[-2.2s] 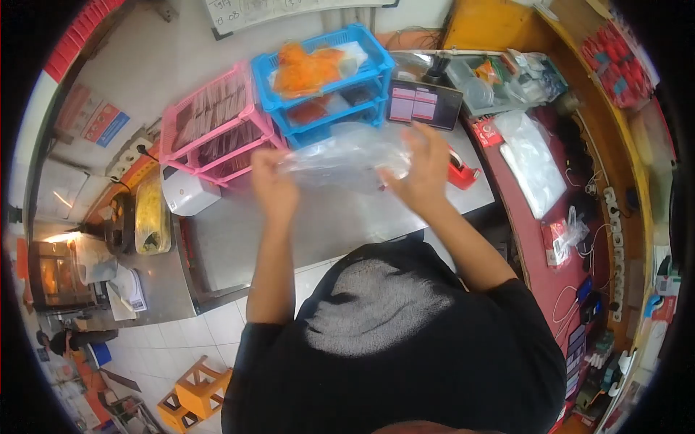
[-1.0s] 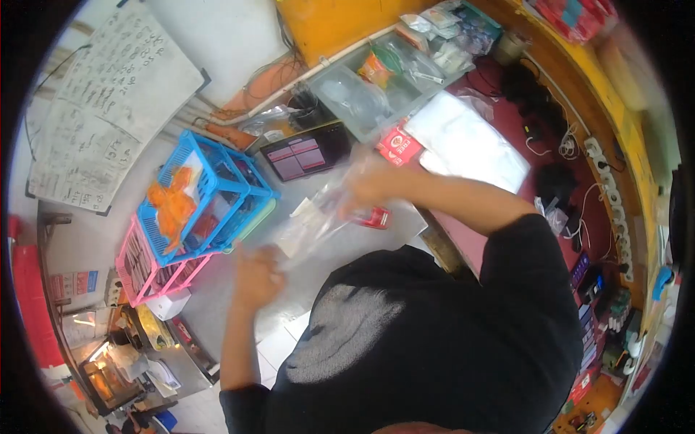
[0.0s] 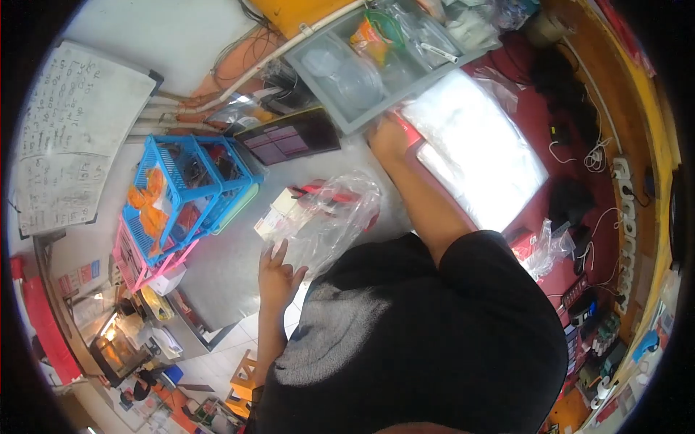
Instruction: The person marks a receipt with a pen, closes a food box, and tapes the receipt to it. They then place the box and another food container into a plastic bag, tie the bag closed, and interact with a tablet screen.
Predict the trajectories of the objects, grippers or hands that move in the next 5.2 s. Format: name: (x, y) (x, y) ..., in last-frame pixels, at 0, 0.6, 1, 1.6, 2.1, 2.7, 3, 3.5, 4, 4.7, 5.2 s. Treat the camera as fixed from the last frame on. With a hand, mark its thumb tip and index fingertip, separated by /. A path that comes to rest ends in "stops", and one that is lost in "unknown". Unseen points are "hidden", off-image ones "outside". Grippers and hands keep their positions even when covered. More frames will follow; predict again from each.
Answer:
clear plastic bag: (329, 217) (318, 219) (307, 225) (233, 258) (240, 274) (227, 296) (236, 302) (211, 322) (217, 307) (228, 296) (214, 319)
cream and red food box: (286, 217) (286, 217) (286, 217) (286, 217) (282, 218) (224, 297) (244, 294) (205, 327) (191, 336) (191, 336) (200, 330)
left hand: (304, 272)/(291, 278) (292, 252)/(280, 265) (275, 267)/(270, 282) (214, 293)/(208, 278) (234, 304)/(231, 308) (230, 314)/(227, 314) (225, 329)/(222, 329) (198, 340)/(197, 341) (219, 311)/(217, 307) (257, 305)/(247, 275) (226, 345)/(222, 336)
right hand: (367, 133)/(377, 123) (344, 233)/(321, 220) (501, 89)/(506, 85) (389, 54)/(388, 41) (286, 237)/(250, 222) (236, 305)/(209, 287) (253, 298)/(234, 288) (235, 317)/(241, 307) (231, 302)/(231, 300) (203, 277)/(202, 274) (206, 284)/(203, 278)

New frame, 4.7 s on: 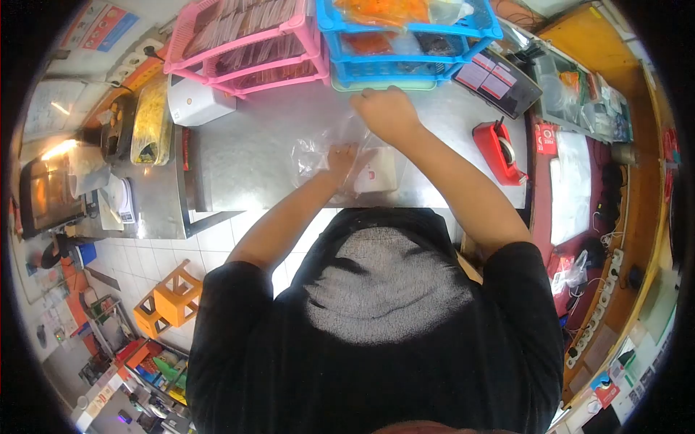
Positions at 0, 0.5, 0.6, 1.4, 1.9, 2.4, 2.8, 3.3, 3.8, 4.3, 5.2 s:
clear plastic bag: (345, 161) (351, 170) (346, 173) (372, 155) (369, 164) (342, 162) (322, 154) (343, 154) (365, 166) (390, 154) (400, 124)
cream and red food box: (367, 170) (337, 172) (331, 174) (345, 166) (345, 172) (342, 162) (311, 162) (344, 162) (353, 182) (337, 176) (384, 131)
left hand: (355, 196)/(373, 152) (308, 227)/(308, 210) (305, 229)/(311, 213) (285, 178)/(288, 180) (303, 195)/(307, 190) (281, 192)/(278, 160) (370, 160)/(373, 142) (308, 181)/(292, 130) (373, 165)/(371, 140) (309, 143)/(336, 135) (401, 195)/(404, 166)
right hand: (366, 109)/(363, 106) (427, 116)/(419, 107) (423, 115)/(413, 105) (347, 171)/(339, 164) (358, 198)/(337, 152) (416, 175)/(420, 165) (378, 151)/(384, 109) (352, 154)/(351, 146) (359, 157)/(363, 143) (349, 139)/(347, 129) (391, 132)/(382, 104)

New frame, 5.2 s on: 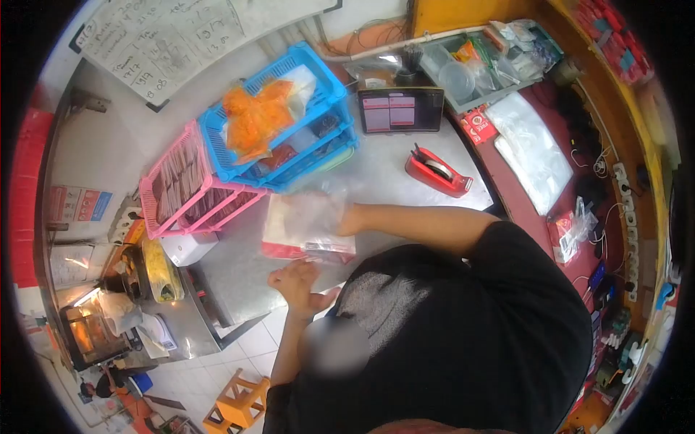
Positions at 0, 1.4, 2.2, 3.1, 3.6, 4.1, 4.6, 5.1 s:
clear plastic bag: (309, 220) (344, 226) (352, 218) (353, 221) (363, 220) (384, 217) (375, 217) (334, 206)
cream and red food box: (307, 228) (375, 197) (375, 197) (375, 197) (375, 197) (375, 197) (375, 197) (356, 175)
thin white cable tie: hidden hidden hidden hidden (425, 113) (407, 132) (387, 154) (364, 180)
left hand: (330, 276)/(307, 261) (355, 220)/(351, 225) (360, 219)/(356, 216) (353, 215)/(359, 222) (372, 216)/(368, 213) (381, 217)/(376, 208) (376, 220)/(374, 213) (361, 194)/(354, 189)
right hand: (306, 230)/(289, 213) (433, 114)/(424, 105) (442, 84)/(444, 85) (441, 77)/(442, 76) (418, 121)/(419, 118) (383, 201)/(379, 198) (378, 204)/(373, 202) (371, 175)/(369, 169)

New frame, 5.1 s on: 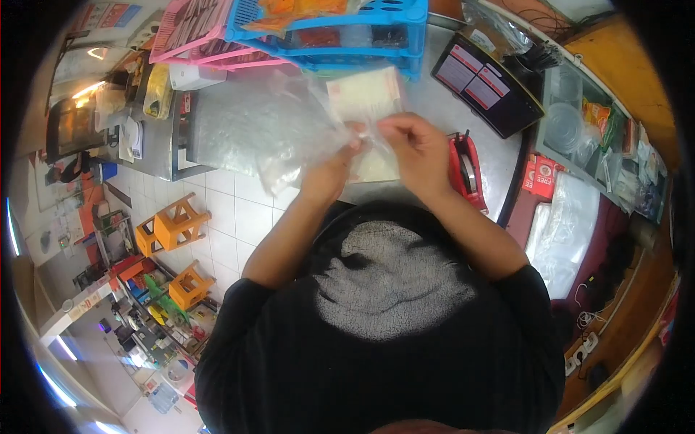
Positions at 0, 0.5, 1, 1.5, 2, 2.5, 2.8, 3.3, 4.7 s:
clear plastic bag: (315, 136) (263, 191) (233, 178) (236, 137) (248, 132) (226, 145) (222, 144) (389, 231) (510, 334)
cream and red food box: (367, 119) (304, 90) (246, 102) (263, 141) (277, 142) (247, 145) (245, 145) (413, 253) (497, 331)
thin white cable tie: (367, 132) (294, 180) (221, 179) (244, 147) hidden hidden hidden hidden hidden
left hand: (356, 143)/(354, 131) (284, 218)/(276, 182) (230, 190)/(229, 159) (234, 148)/(242, 135) (234, 137)/(246, 133) (213, 149)/(224, 145) (217, 146)/(227, 142) (386, 274)/(395, 270) (335, 236)/(331, 219)
right hand: (380, 134)/(383, 126) (315, 204)/(314, 188) (230, 189)/(224, 179) (260, 155)/(260, 149) (355, 112)/(363, 102) (440, 105)/(477, 110) (433, 106)/(470, 105) (394, 281)/(401, 280) (449, 330)/(462, 333)

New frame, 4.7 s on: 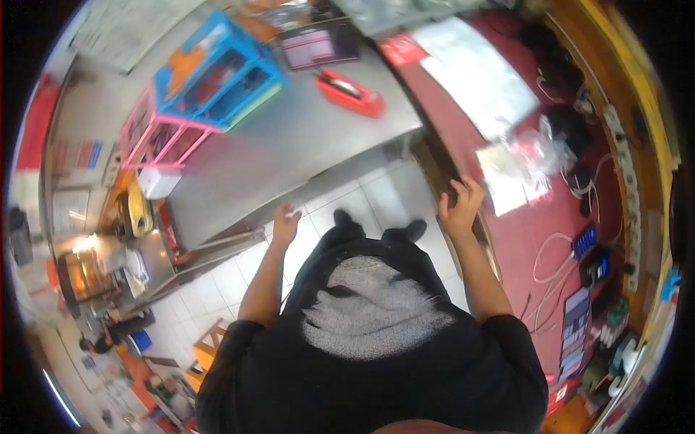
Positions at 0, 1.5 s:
left hand: (299, 213)/(288, 204) (227, 281)/(224, 279)
right hand: (446, 196)/(455, 181) (299, 80)/(317, 60)

